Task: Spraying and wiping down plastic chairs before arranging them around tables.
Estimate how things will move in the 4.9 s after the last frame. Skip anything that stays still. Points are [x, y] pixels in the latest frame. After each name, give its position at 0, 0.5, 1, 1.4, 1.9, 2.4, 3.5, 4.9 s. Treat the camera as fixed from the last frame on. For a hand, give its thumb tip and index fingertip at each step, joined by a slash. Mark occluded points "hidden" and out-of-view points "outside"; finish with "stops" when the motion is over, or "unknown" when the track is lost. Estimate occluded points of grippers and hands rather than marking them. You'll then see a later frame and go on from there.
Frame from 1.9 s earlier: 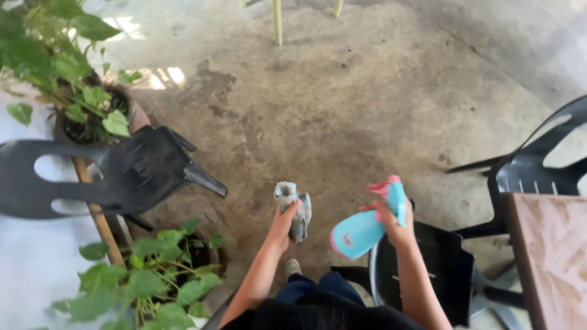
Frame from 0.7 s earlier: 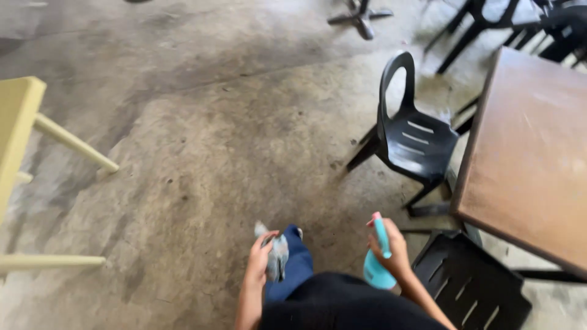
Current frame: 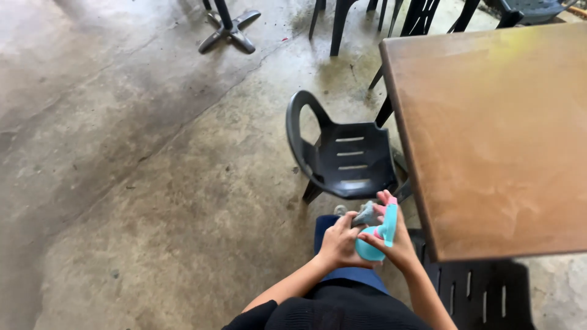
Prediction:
blue and pink spray bottle: [375, 240] [386, 163] [361, 177] [340, 170] [339, 175] [352, 195] [334, 163] [324, 177]
grey-blue cloth: [365, 215] [304, 125] [279, 116] [245, 111] [314, 113] [313, 111] [286, 110] [257, 141]
black plastic chair with slotted seat: [341, 158] [341, 158] [331, 142] [311, 129] stops
left hand: [379, 264]/[367, 228] [322, 130]/[311, 134] [294, 122]/[286, 126] [258, 115]/[256, 116] [319, 114]/[318, 117] [321, 113]/[319, 116] [292, 110]/[292, 106] [249, 135]/[249, 135]
right hand: [358, 234]/[384, 194] [376, 130]/[376, 124] [348, 145]/[351, 151] [333, 140]/[333, 145] [326, 150]/[324, 150] [349, 165]/[346, 169] [320, 140]/[317, 141] [308, 149]/[311, 157]

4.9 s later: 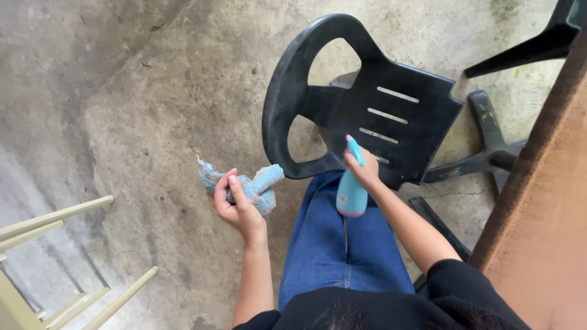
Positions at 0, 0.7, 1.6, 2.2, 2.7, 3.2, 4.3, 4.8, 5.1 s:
blue and pink spray bottle: [352, 186] outside outside outside outside outside hidden hidden hidden
grey-blue cloth: [246, 186] [395, 167] [438, 156] [405, 151] [439, 159] [422, 151] [416, 72] [431, 96] [409, 83]
left hand: [234, 174]/[235, 169] [400, 174]/[401, 150] [440, 195]/[432, 110] [392, 140]/[389, 136] [420, 157]/[416, 149] [382, 125]/[387, 129] [336, 25]/[342, 4] [337, 20]/outside [347, 22]/outside
right hand: [341, 153]/[342, 161] outside [464, 173]/[431, 152] [417, 150]/[417, 146] [462, 178]/[477, 159] [419, 141]/[420, 134] [402, 80]/[416, 67] [423, 101]/[425, 92] [407, 92]/[412, 83]

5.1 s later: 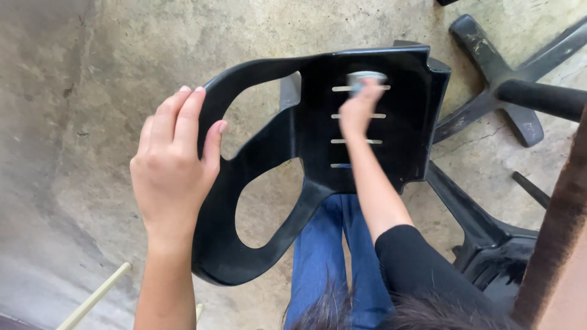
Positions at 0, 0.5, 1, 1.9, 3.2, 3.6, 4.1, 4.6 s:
grey-blue cloth: [365, 82] [427, 124] [295, 109] [418, 40] [396, 161] [320, 163] [429, 150] [372, 175]
left hand: [218, 124]/[199, 90] [341, 210]/[323, 183] [320, 211]/[306, 194] [319, 209]/[316, 200] [322, 211]/[307, 191] [325, 212]/[305, 184] [325, 213]/[303, 185] [334, 240]/[322, 224]
right hand: [367, 95]/[370, 81] [420, 136]/[424, 122] [304, 124]/[296, 105] [408, 52]/[425, 25] [389, 168]/[382, 153] [320, 177]/[322, 157] [433, 164]/[430, 141] [366, 181]/[368, 160]

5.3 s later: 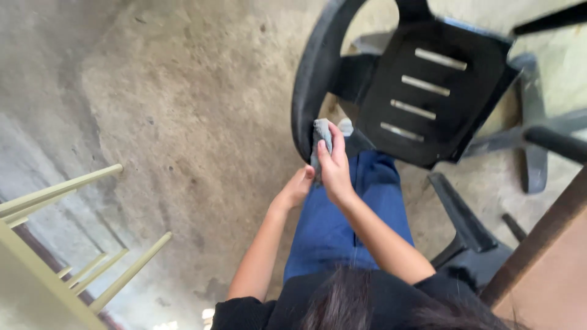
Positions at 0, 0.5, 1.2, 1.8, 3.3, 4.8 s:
grey-blue cloth: [321, 144] [312, 169] [302, 107] [406, 33] [332, 76] [409, 214]
black plastic chair with slotted seat: [394, 87] [394, 87] [394, 87] [394, 87] [394, 87] [405, 115]
left hand: [309, 163]/[323, 168] [241, 132]/[283, 82] [291, 114]/[287, 79] [313, 107]/[297, 87] [303, 110]/[281, 91] [296, 132]/[275, 102]
right hand: [316, 143]/[324, 122] [316, 179]/[300, 175] [294, 122]/[297, 99] [420, 24]/[440, 21] [322, 86]/[338, 56] [398, 205]/[402, 195]

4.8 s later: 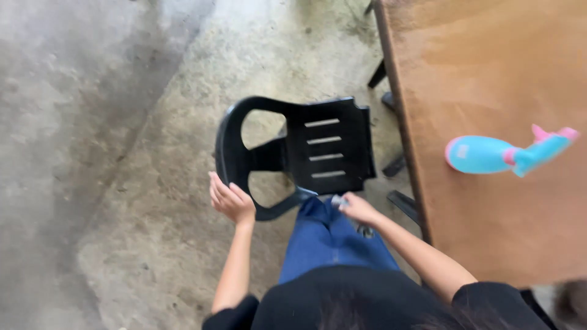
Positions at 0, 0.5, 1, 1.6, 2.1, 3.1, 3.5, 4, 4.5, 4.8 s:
blue and pink spray bottle: [495, 155] [495, 155] [495, 155] [495, 155] [495, 155] [479, 142] [309, 69] outside outside outside
grey-blue cloth: [349, 211] [375, 205] [212, 185] [219, 145] [254, 152] [229, 144] [206, 67] outside outside outside
black plastic chair with slotted seat: [298, 151] [301, 162] [301, 162] [293, 149] [326, 149] [342, 115] stops
left hand: [232, 183]/[213, 173] [385, 192]/[378, 184] [220, 165]/[207, 170] [234, 144]/[232, 139] [267, 149]/[267, 142] [238, 130]/[237, 129] [225, 57]/[223, 53] outside outside outside
right hand: [337, 208]/[339, 201] [393, 214]/[388, 191] [401, 190]/[391, 183] [270, 211]/[264, 217] [303, 206]/[303, 206] [483, 132]/[540, 111] [309, 28]/[322, 39] outside outside outside

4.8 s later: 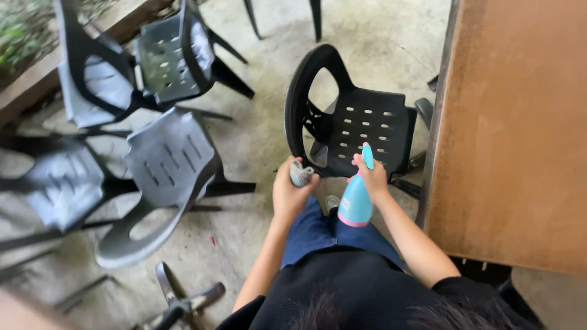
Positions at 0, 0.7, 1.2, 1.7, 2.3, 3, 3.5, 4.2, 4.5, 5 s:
blue and pink spray bottle: [359, 194] [349, 151] [364, 143] [360, 179] [359, 171] [314, 134] [318, 105] [339, 92] [376, 123] [473, 123]
grey-blue cloth: [301, 174] [323, 145] [321, 135] [307, 116] [325, 137] [286, 160] [299, 160] [313, 153] [315, 142] [333, 129]
black plastic chair with perforated seat: [353, 124] [351, 121] [348, 113] [344, 102] [336, 82] stops
left hand: [322, 178]/[305, 159] [337, 137]/[329, 139] [332, 118]/[319, 125] [310, 98]/[304, 108] [336, 121]/[329, 127] [286, 142]/[285, 150] [295, 143]/[298, 150] [309, 137]/[312, 142] [314, 126]/[312, 132] [338, 122]/[334, 120]
right hand: [351, 154]/[350, 160] [347, 121]/[348, 131] [366, 116]/[367, 122] [347, 156]/[351, 158] [365, 145]/[362, 153] [300, 121]/[303, 118] [302, 79]/[305, 82] [343, 58]/[341, 61] [377, 97]/[382, 89] [501, 119]/[497, 116]

